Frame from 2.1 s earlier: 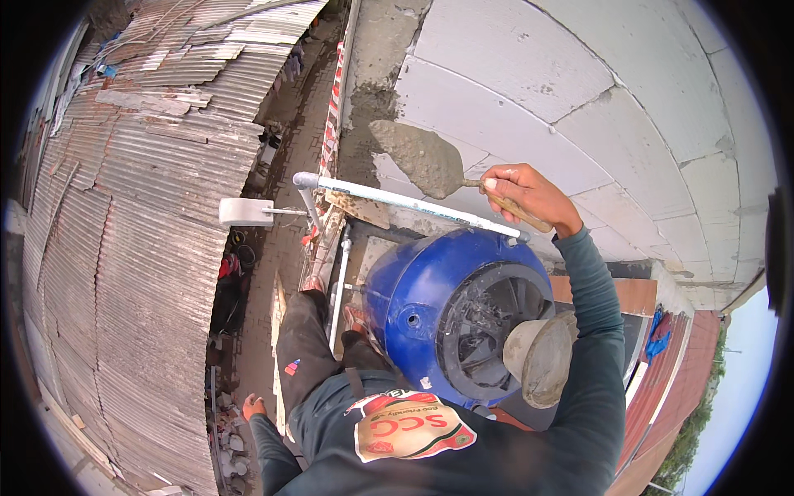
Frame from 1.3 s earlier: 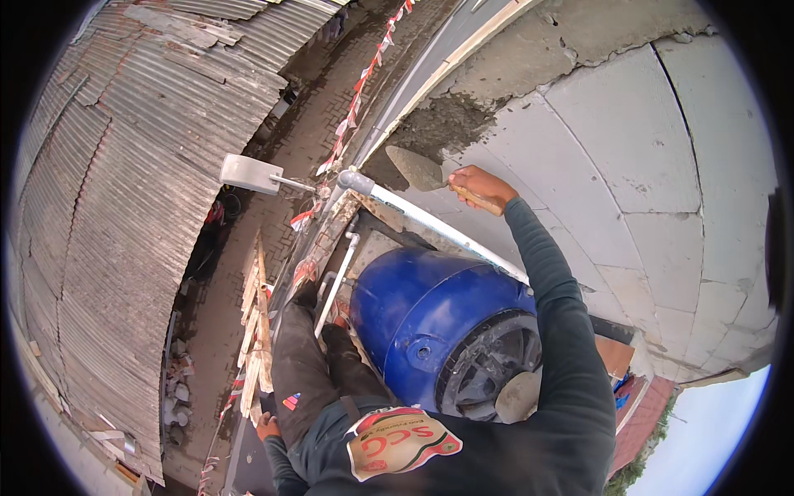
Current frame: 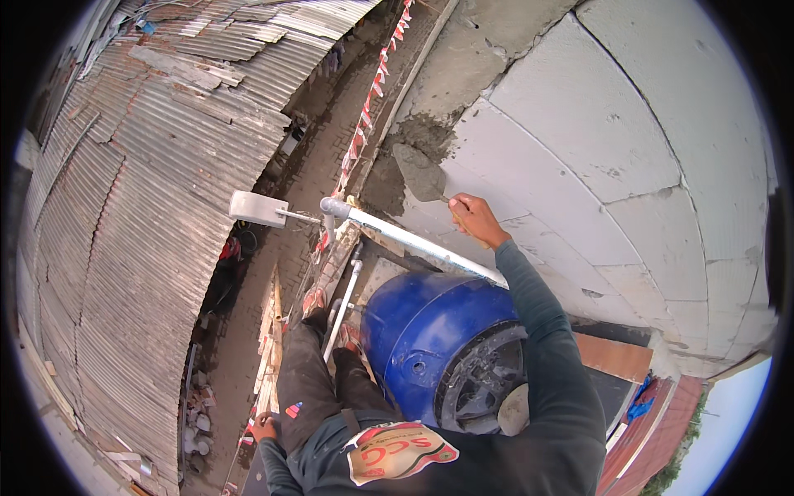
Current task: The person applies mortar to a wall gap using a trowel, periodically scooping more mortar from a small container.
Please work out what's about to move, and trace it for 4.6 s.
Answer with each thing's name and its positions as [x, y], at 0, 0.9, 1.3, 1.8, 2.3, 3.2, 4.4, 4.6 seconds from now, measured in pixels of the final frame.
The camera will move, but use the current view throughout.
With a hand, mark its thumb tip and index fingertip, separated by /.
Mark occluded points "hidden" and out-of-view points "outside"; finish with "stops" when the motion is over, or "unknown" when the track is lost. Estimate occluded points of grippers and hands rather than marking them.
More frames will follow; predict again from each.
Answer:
mortar trowel with wooden handle: [426, 179] [390, 218] [432, 182] [424, 175] [469, 154] [397, 171] [452, 170] [403, 198]
left hand: [271, 419]/[265, 412] [277, 442]/[269, 437] [277, 431]/[269, 426] [269, 412]/[264, 406] [259, 378]/[253, 368] [259, 405]/[251, 399] [266, 396]/[256, 387] [266, 405]/[257, 397]
right hand: [452, 201]/[451, 212] [422, 209]/[426, 221] [452, 225]/[459, 222] [430, 197]/[435, 189] [474, 205]/[475, 204] [422, 198]/[419, 204] [483, 207]/[480, 208] [439, 216]/[436, 221]

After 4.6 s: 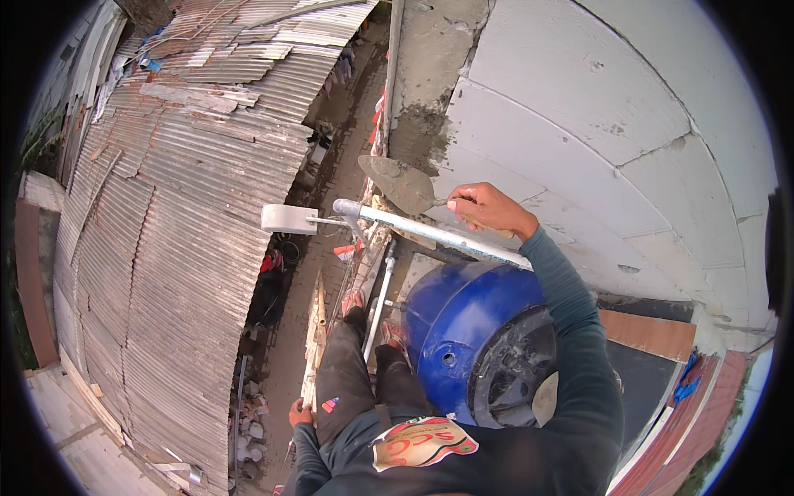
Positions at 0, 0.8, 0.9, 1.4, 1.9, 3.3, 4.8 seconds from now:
mortar trowel with wooden handle: [413, 191] [438, 167] [443, 165] [415, 187] [424, 169] [630, 453] [651, 410]
left hand: [309, 405]/[300, 398] [367, 357]/[331, 336] [364, 353]/[332, 335] [366, 347]/[336, 330] [363, 346]/[334, 329] [346, 274]/[333, 262] [341, 317]/[328, 306]
right hand: [450, 204]/[451, 210] [474, 172]/[478, 188] [478, 195]/[486, 200] [449, 214]/[455, 206] [440, 199]/[449, 197] outside/[624, 493] [662, 443]/[648, 452]

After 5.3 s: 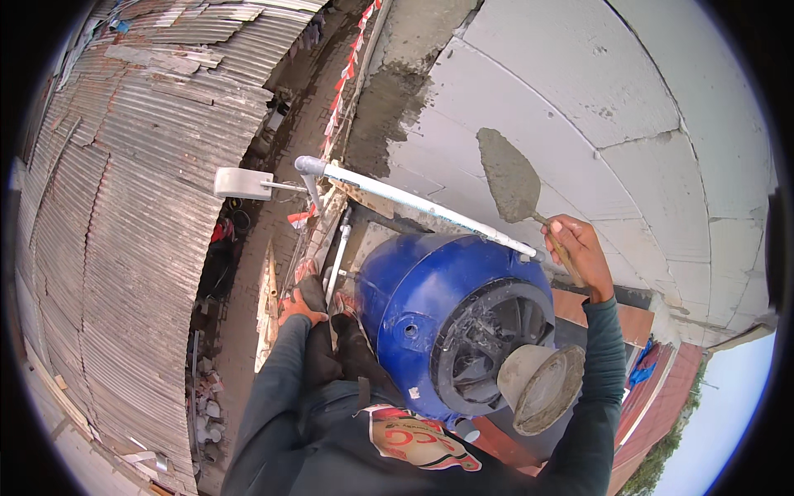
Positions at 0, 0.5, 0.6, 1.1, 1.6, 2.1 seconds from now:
mortar trowel with wooden handle: [516, 192] [383, 188] [372, 192] [406, 163] [381, 162] [389, 160]
left hand: [326, 319]/[292, 289] [320, 322]/[288, 299] stops
right hand: [555, 222]/[545, 237] [411, 195]/[416, 206] [401, 198]/[409, 210] [437, 159]/[440, 176] [404, 170]/[412, 184] [417, 173]/[423, 178]

